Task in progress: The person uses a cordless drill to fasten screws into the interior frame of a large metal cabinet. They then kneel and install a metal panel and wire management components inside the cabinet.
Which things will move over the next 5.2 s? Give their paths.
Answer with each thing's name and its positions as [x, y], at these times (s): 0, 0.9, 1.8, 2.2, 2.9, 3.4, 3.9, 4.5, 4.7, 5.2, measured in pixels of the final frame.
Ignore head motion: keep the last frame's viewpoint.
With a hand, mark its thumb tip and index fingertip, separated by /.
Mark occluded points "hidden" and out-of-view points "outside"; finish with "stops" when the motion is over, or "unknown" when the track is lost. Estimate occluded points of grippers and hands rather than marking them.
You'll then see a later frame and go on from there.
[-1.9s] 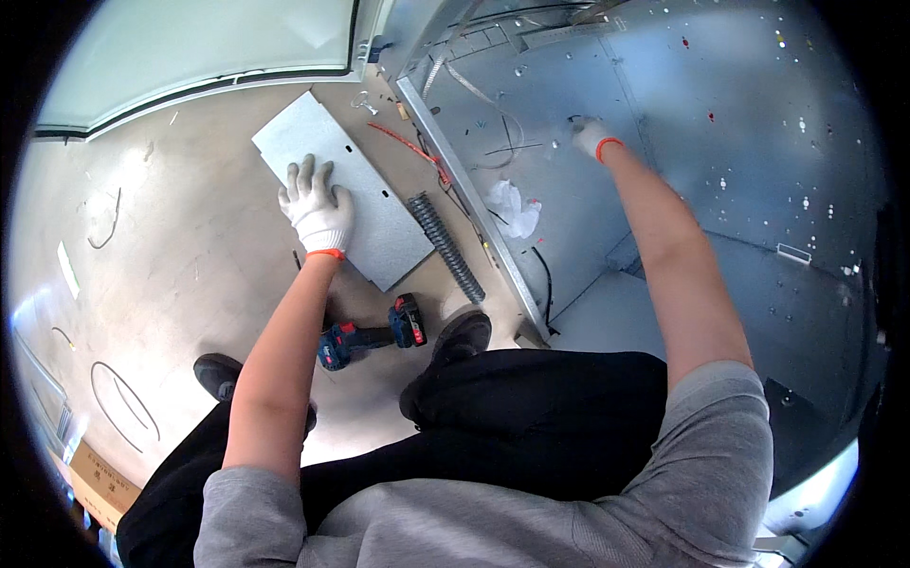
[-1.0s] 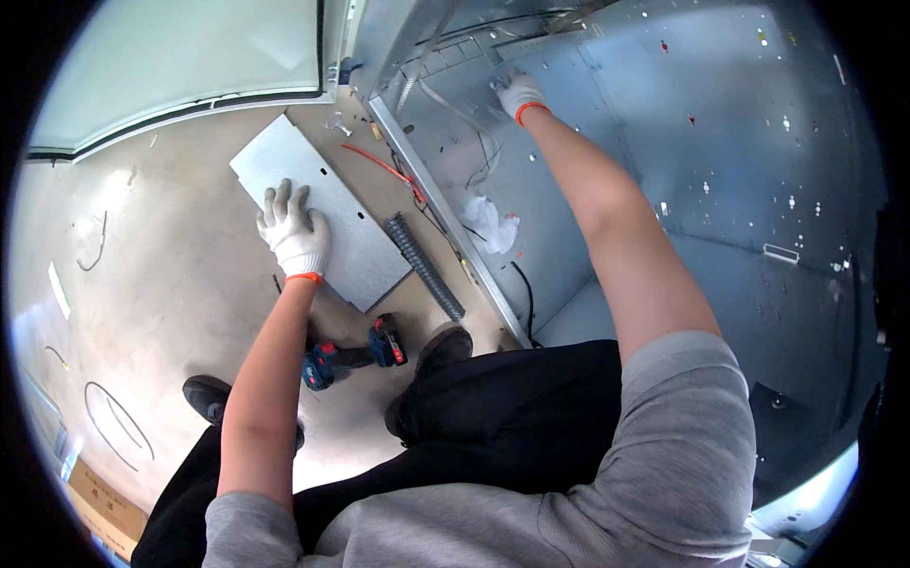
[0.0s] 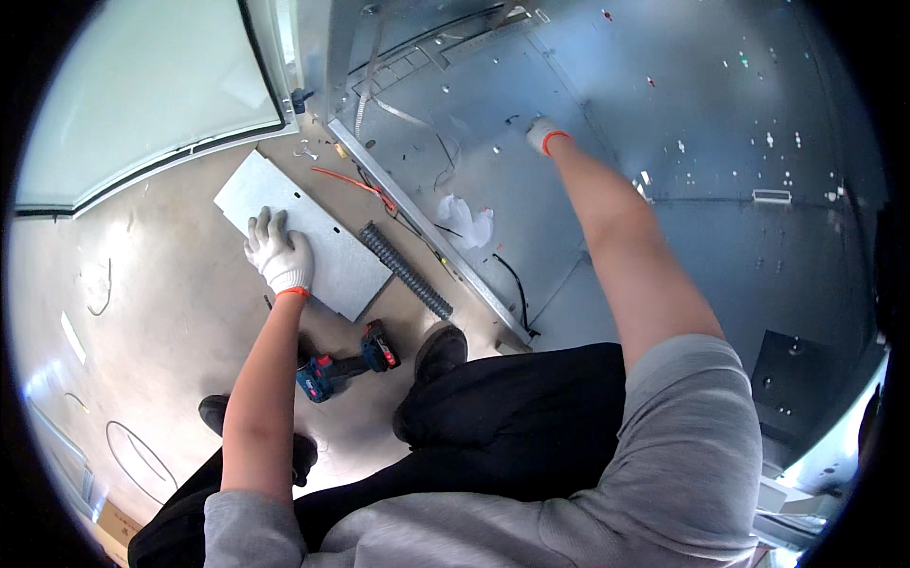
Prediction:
left hand: [290, 233]/[283, 213] [281, 239]/[272, 220] [338, 206]/[368, 202] [334, 197]/[374, 193] [355, 210]/[373, 215] [338, 241]/[345, 223] [342, 226]/[354, 217] [406, 144]/[396, 138] [400, 166]/[396, 143] [335, 135]/[340, 120]
right hand: [531, 137]/[533, 136] [409, 157]/[403, 140] [359, 227]/[358, 215] [377, 190]/[371, 186] [413, 198]/[415, 195] [431, 150]/[435, 128] [428, 118]/[427, 107] [425, 100]/[430, 102] [430, 99]/[434, 114] [469, 106]/[469, 120]

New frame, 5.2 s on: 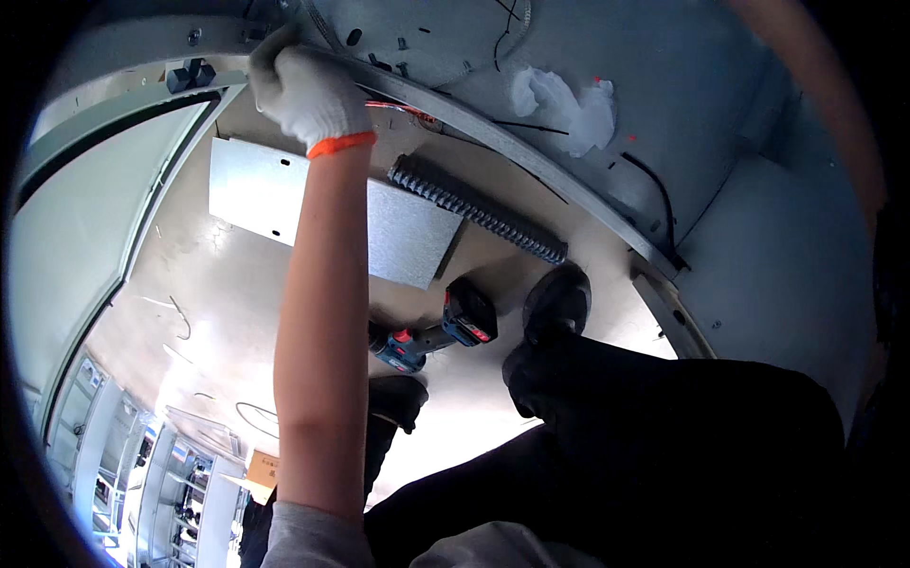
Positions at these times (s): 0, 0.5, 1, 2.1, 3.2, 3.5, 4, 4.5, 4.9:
left hand: [288, 52]/[289, 25] [311, 81]/[276, 83] [320, 84]/[281, 90] [342, 84]/[283, 91] [319, 86]/[273, 94] [321, 84]/[274, 91] [322, 74]/[284, 84] stops
right hand: outside [438, 39]/[414, 30] [419, 76]/[414, 75] [473, 47]/[474, 46] [420, 33]/[400, 7] [405, 85]/[388, 76] [421, 53]/[423, 45] outside outside

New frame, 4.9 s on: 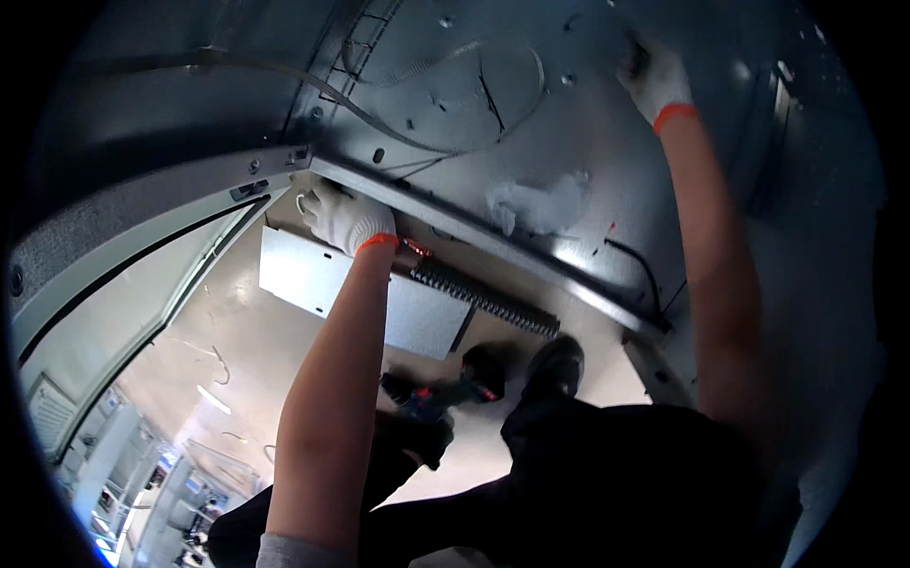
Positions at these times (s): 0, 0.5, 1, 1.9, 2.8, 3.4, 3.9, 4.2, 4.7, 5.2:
right hand: [633, 35]/[619, 37] [591, 52]/[604, 57] [591, 35]/[605, 33] [590, 31]/[606, 35] [631, 15]/[624, 13] [685, 65]/[679, 86] [687, 74]/[674, 75] [681, 62]/[675, 89] stops

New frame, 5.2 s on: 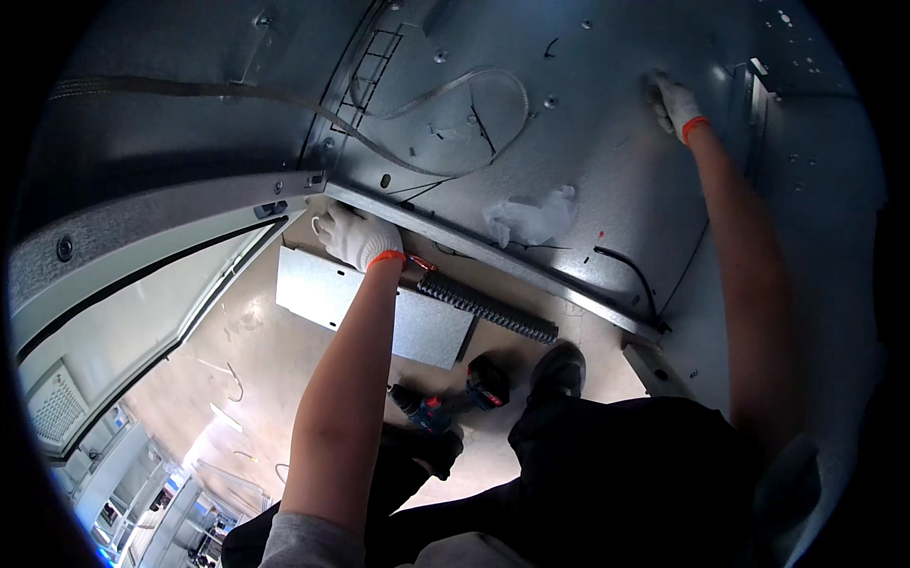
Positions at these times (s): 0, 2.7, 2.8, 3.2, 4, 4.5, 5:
right hand: [657, 72]/[654, 95] [592, 90]/[610, 94] [586, 88]/[603, 92] [625, 68]/[635, 69] [636, 47]/[649, 42] [643, 41]/[656, 42] [635, 40]/[649, 39]

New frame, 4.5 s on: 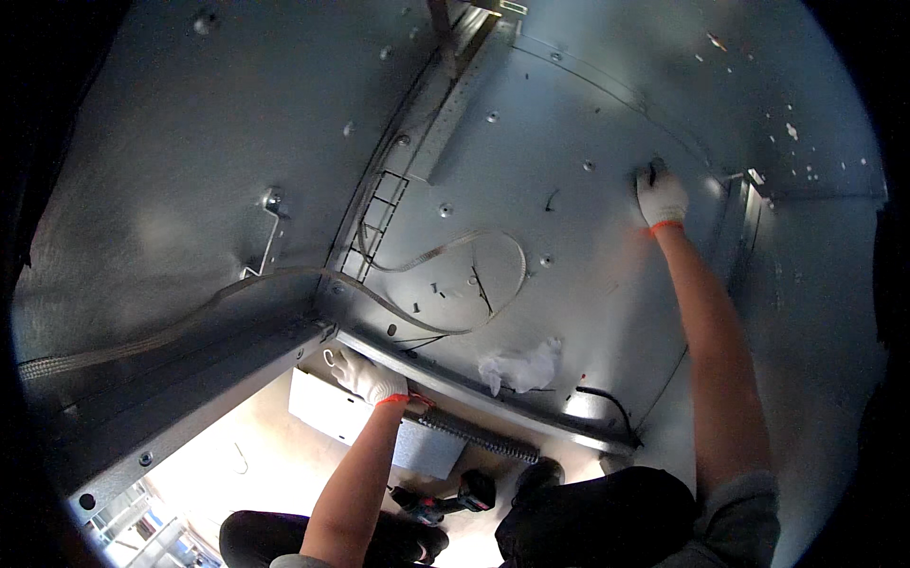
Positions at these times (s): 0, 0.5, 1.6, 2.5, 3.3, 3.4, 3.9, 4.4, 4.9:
right hand: [642, 168]/[655, 163] [635, 162]/[649, 156] [462, 44]/[473, 35] [486, 43]/[493, 38] [522, 62]/[527, 57] [504, 69]/[512, 62] [480, 145]/[483, 119] [343, 327]/[354, 315] [344, 307]/[347, 302]

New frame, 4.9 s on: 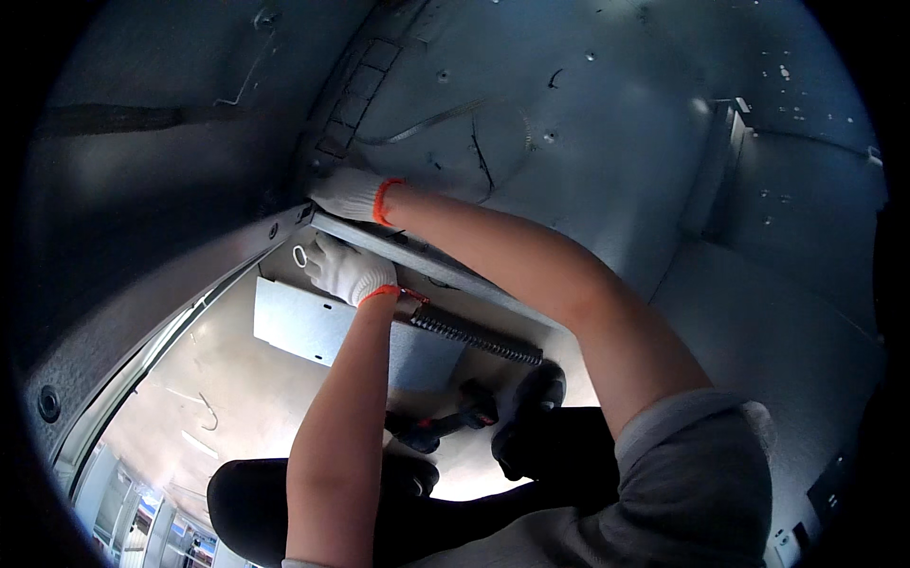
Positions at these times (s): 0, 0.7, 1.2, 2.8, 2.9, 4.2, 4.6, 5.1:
right hand: [313, 198]/[316, 194] [424, 244]/[439, 248] [518, 286]/[496, 271] [417, 232]/[424, 247] [399, 225]/[406, 236] [573, 304]/[582, 313] [593, 324]/[620, 332] [629, 317]/[639, 327]

